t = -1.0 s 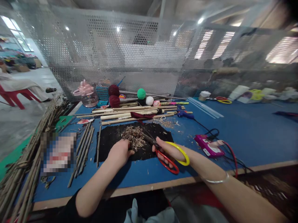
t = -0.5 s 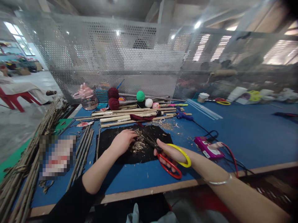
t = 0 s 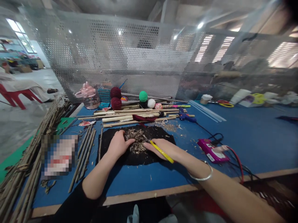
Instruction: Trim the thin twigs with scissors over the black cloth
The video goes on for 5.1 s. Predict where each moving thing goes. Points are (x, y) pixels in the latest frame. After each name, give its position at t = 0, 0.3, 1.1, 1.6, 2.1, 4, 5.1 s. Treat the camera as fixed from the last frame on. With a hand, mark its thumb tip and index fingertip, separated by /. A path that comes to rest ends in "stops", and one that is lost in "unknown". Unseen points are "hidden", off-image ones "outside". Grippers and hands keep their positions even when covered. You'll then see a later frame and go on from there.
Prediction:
red and yellow handled scissors: (158, 149) (158, 149) (164, 157) (159, 153) (156, 154) (172, 155) hidden
left hand: (134, 139)/(126, 133) (128, 130)/(127, 131) (131, 134)/(133, 136) (132, 137)/(134, 139) (136, 140)/(136, 140) (77, 125)/(78, 124) (148, 145)/(143, 147)
right hand: (144, 144)/(154, 150) (145, 146)/(154, 151) (157, 142)/(154, 158) (150, 141)/(152, 156) (146, 141)/(148, 157) (179, 151)/(162, 153) unknown

